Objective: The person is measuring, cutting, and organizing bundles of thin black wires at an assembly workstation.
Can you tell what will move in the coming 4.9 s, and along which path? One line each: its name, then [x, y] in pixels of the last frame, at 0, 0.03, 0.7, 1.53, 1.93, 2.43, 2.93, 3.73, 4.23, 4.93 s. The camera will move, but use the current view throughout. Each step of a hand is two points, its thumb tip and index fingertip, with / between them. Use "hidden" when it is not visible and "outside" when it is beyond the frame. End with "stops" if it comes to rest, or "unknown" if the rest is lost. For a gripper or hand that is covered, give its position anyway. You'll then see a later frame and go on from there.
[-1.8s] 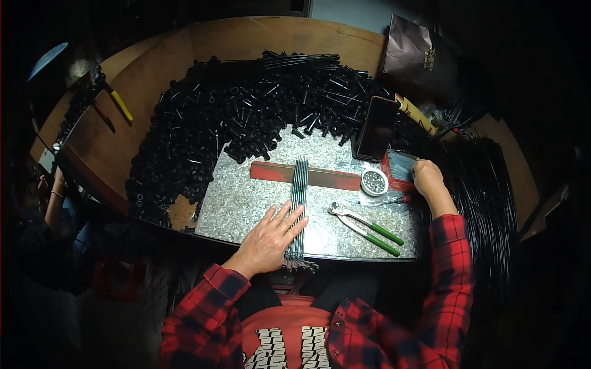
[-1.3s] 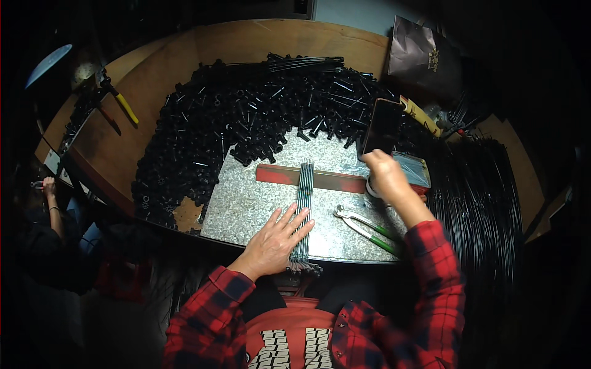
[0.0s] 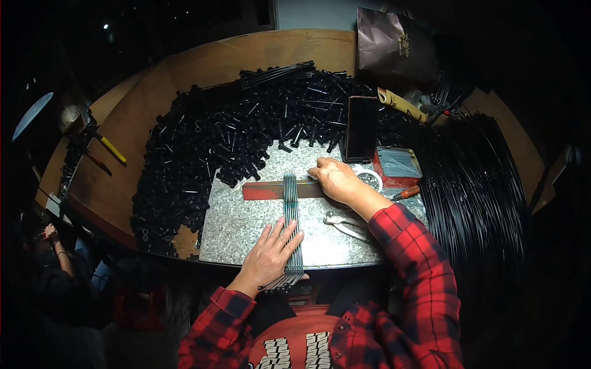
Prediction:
bundle of black umbrella ribs: [293, 230] [293, 230] [292, 229] [293, 229] [294, 230] [293, 230] [275, 243] [270, 252] [277, 249] [276, 246]
thin silver tie wire: [304, 178] [303, 178] [297, 175] [292, 176] [291, 177] hidden hidden hidden hidden hidden
thin silver tie wire: hidden hidden hidden hidden hidden hidden [409, 152] [330, 255] [336, 257] [320, 248]
left hand: [294, 256]/[301, 233] [298, 262]/[300, 233] [308, 274]/[299, 233] [308, 274]/[299, 234] [293, 258]/[302, 233] [293, 265]/[301, 231] [311, 301]/[320, 249] [308, 290]/[317, 267] [312, 283]/[322, 268] [312, 283]/[317, 260]
right hand: [320, 176]/[319, 175] [319, 176]/[318, 175] [310, 173]/[307, 169] [306, 173]/[303, 168] [320, 174]/[301, 164] [412, 164]/[409, 163] [412, 154]/[414, 153] [366, 257]/[344, 253] [373, 258]/[350, 252] [357, 261]/[330, 251]

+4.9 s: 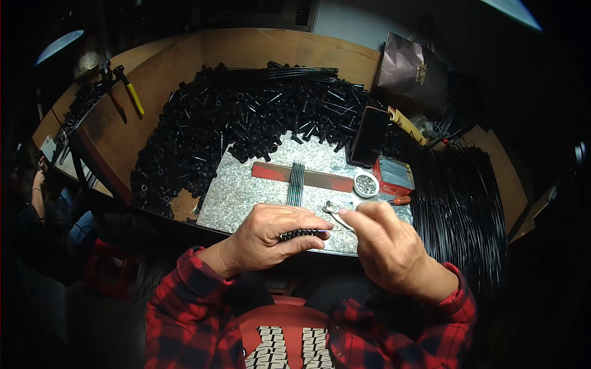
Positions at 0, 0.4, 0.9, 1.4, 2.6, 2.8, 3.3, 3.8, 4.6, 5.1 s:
bundle of black umbrella ribs: [294, 208] [292, 206] [291, 206] [290, 205] [321, 219] [251, 187] [271, 230] [344, 216] [318, 242] [309, 243]
thin silver tie wire: [334, 213] [345, 228] [325, 228] [284, 237] hidden hidden hidden hidden hidden hidden
left hand: [321, 246]/[328, 225] [324, 259]/[333, 230] [317, 264]/[326, 232] [321, 263]/[324, 235] [328, 221]/[328, 212] [263, 172]/[267, 174] [253, 216]/[260, 213] [303, 266]/[312, 266] [322, 233]/[329, 201] [283, 207]/[275, 171]
right hand: [362, 232]/[346, 214] [367, 239]/[354, 223] [337, 240]/[330, 217] [316, 243]/[307, 214] [495, 102]/[490, 72] [375, 179]/[358, 159] [326, 225]/[299, 222] [328, 215]/[324, 226] [299, 272]/[287, 264] [299, 237]/[297, 242]

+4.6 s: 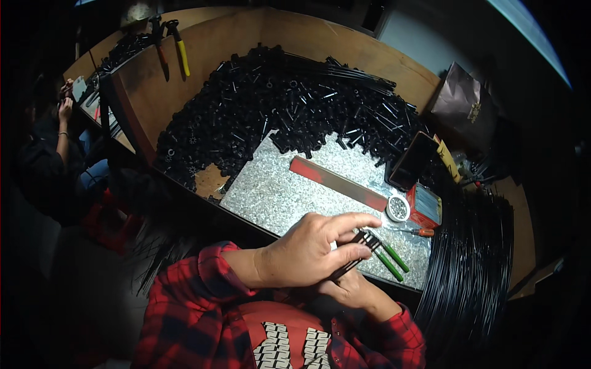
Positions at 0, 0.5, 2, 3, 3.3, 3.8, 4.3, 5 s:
bundle of black umbrella ribs: [349, 258] [332, 253] [329, 248] [321, 249] stops
thin silver tie wire: hidden [340, 232] [339, 228] [331, 227] stops
black plastic umbrella runner: hidden hidden [303, 181] [305, 212] [308, 214] stops
left hand: [360, 253]/[376, 223] [326, 216]/[326, 175] [304, 184]/[311, 173] [302, 210]/[311, 197] [304, 213]/[315, 198] stops
right hand: [319, 281]/[308, 269] [324, 244]/[320, 248] [325, 241]/[319, 247] [317, 244]/[309, 248] [313, 244]/[307, 247] stops

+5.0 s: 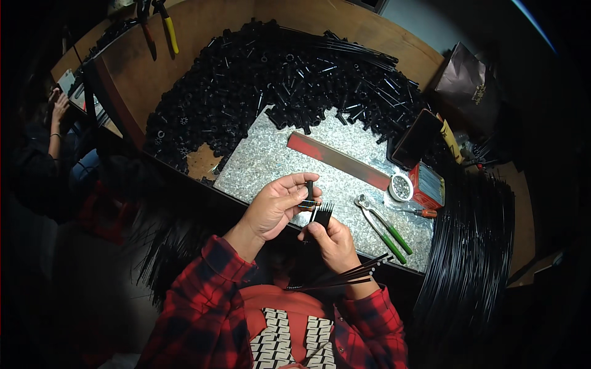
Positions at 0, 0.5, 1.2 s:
left hand: [305, 191]/[316, 177] [308, 195]/[319, 181] [305, 204]/[316, 194]

